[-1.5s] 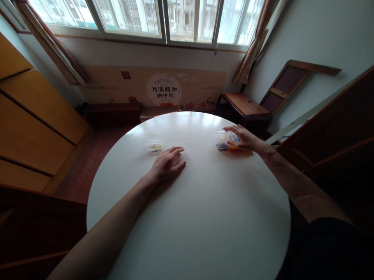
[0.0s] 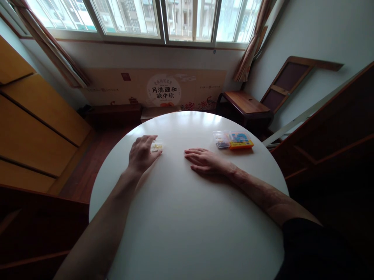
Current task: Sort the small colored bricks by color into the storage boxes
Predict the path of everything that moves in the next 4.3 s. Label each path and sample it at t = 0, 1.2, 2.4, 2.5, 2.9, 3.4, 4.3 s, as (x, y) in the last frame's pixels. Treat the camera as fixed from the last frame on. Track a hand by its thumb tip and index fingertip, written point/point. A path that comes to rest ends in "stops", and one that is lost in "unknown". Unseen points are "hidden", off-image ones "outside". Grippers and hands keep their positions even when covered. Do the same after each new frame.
small clear plastic box: (157, 146) (187, 152) (220, 136) stops
left hand: (161, 150)/(159, 138) (181, 162)/(177, 146) (183, 164)/(182, 149) (186, 167)/(184, 147) (194, 187)/(195, 157) (193, 187)/(195, 158) (191, 184)/(195, 160)
right hand: (192, 168)/(183, 158) (188, 157)/(183, 148) (226, 142)/(220, 134) (214, 157)/(206, 145) (200, 175)/(195, 154) (201, 175)/(195, 155) (204, 168)/(198, 157)

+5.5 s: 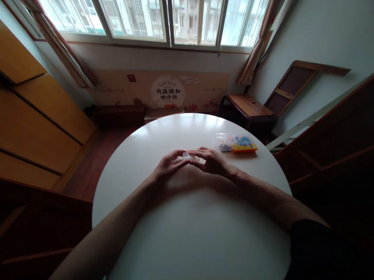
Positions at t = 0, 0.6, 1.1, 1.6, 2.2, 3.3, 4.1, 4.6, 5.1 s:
small clear plastic box: (189, 157) (188, 158) (192, 157) (194, 157) (193, 154) (176, 143) (168, 136) stops
clear plastic box for yellow bricks: (224, 138) (224, 138) (224, 138) (224, 138) (224, 138) (224, 138) (225, 138) (205, 148) (191, 153)
left hand: (189, 162)/(188, 155) (190, 163)/(191, 156) (190, 162)/(188, 150) (191, 164)/(191, 151) (190, 163)/(191, 149) (180, 150)/(173, 139) (167, 142)/(161, 136) (195, 157)/(191, 143) (194, 161)/(192, 153)
right hand: (191, 164)/(185, 154) (194, 163)/(185, 154) (198, 154)/(193, 150) (202, 157)/(198, 155) (202, 150)/(199, 148) (200, 152)/(200, 138) (225, 146)/(224, 131) (204, 158)/(201, 143) (196, 160)/(189, 154)

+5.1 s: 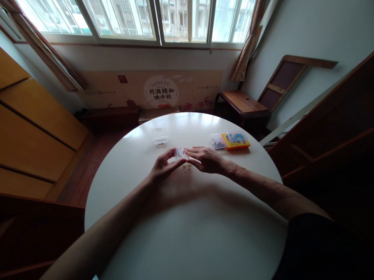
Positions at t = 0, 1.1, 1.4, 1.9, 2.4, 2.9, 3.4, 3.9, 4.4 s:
clear plastic box for yellow bricks: (181, 154) (189, 157) (185, 143) (178, 138) (172, 140) (174, 138) stops
clear plastic box for dark bricks: (219, 142) (219, 142) (219, 142) (219, 142) (219, 142) (203, 145) (167, 158) (157, 154) (170, 153)
left hand: (186, 162)/(184, 154) (182, 166)/(192, 151) (181, 154)/(178, 136) (166, 149)/(161, 140) (167, 152)/(163, 142) (168, 152)/(167, 145) (178, 156)/(182, 147) (176, 153)/(173, 142) (180, 157)/(176, 142)
right hand: (188, 161)/(180, 155) (203, 152)/(197, 150) (197, 140)/(197, 141) (188, 127)/(188, 129) (186, 132)/(186, 127) (218, 152)/(210, 136) (188, 170)/(174, 144) (177, 158)/(171, 145) (186, 157)/(178, 150)

